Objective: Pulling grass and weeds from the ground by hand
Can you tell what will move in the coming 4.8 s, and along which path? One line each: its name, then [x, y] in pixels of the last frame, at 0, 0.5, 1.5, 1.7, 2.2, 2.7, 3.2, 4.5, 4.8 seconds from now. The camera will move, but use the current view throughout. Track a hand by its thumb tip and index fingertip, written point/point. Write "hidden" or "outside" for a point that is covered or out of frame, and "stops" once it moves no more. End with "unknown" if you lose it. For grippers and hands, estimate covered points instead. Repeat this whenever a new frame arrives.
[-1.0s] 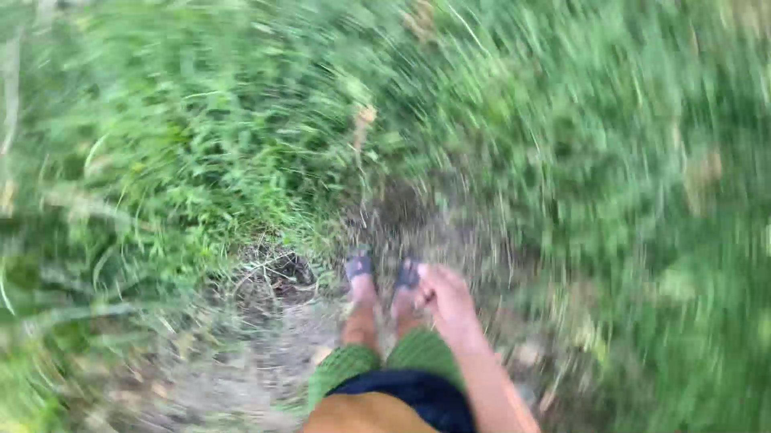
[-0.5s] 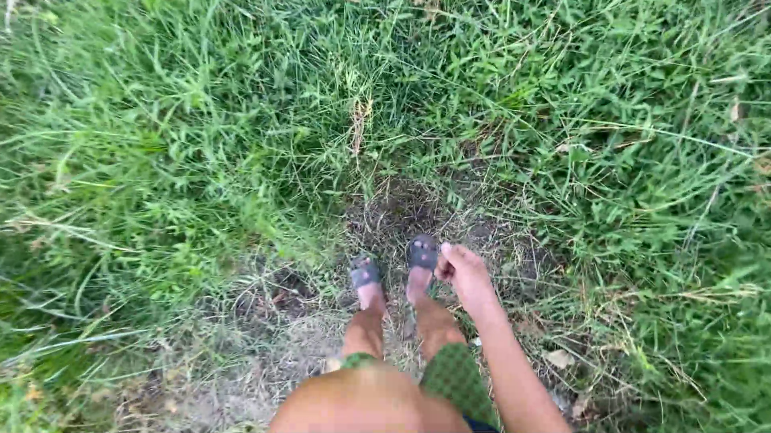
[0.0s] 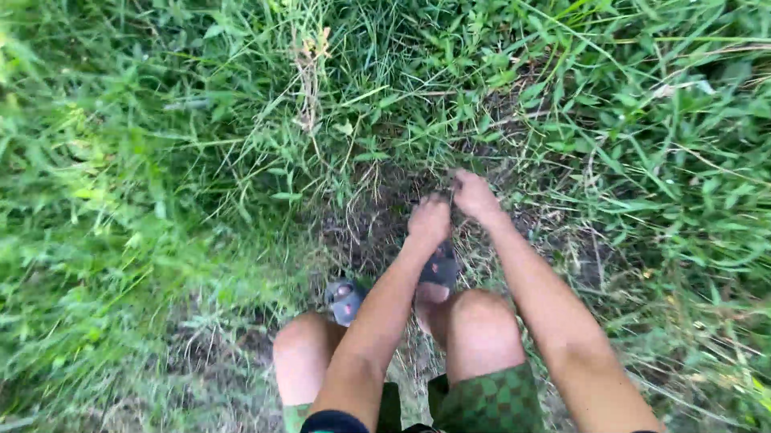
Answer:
clump of green grass and weeds: [424, 147] [422, 114] [386, 160] [395, 164] [538, 156] hidden hidden hidden hidden
tuft of green grass: hidden hidden hidden hidden hidden [416, 83] [421, 105] hidden hidden
left hand: [440, 222]/[441, 209] [410, 134]/[421, 111] [381, 177]/[382, 175] [399, 182]/[399, 175] [475, 184]/[496, 155] [405, 104]/[404, 96] [402, 124]/[403, 111] [414, 124]/[421, 110] [418, 124]/[425, 112]
right hand: [458, 186]/[453, 177] [430, 141]/[428, 127] [382, 155]/[380, 162] [400, 152]/[393, 159] [556, 150]/[562, 143] [416, 89]/[432, 79] [420, 107]/[423, 105] [433, 88]/[453, 76] [418, 85]/[427, 88]

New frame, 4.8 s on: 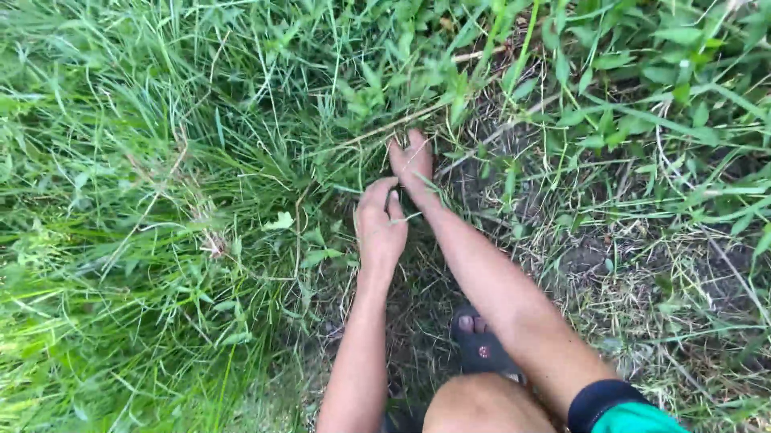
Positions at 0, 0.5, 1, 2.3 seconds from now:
clump of green grass and weeds: [404, 132] [416, 148] [375, 215] hidden
left hand: [392, 193]/[394, 175] [440, 170]/[442, 146] [400, 228]/[388, 228] [359, 161]/[355, 158]
right hand: [392, 136]/[405, 135] [412, 162]/[408, 147] [369, 248]/[372, 237] [368, 141]/[359, 150]

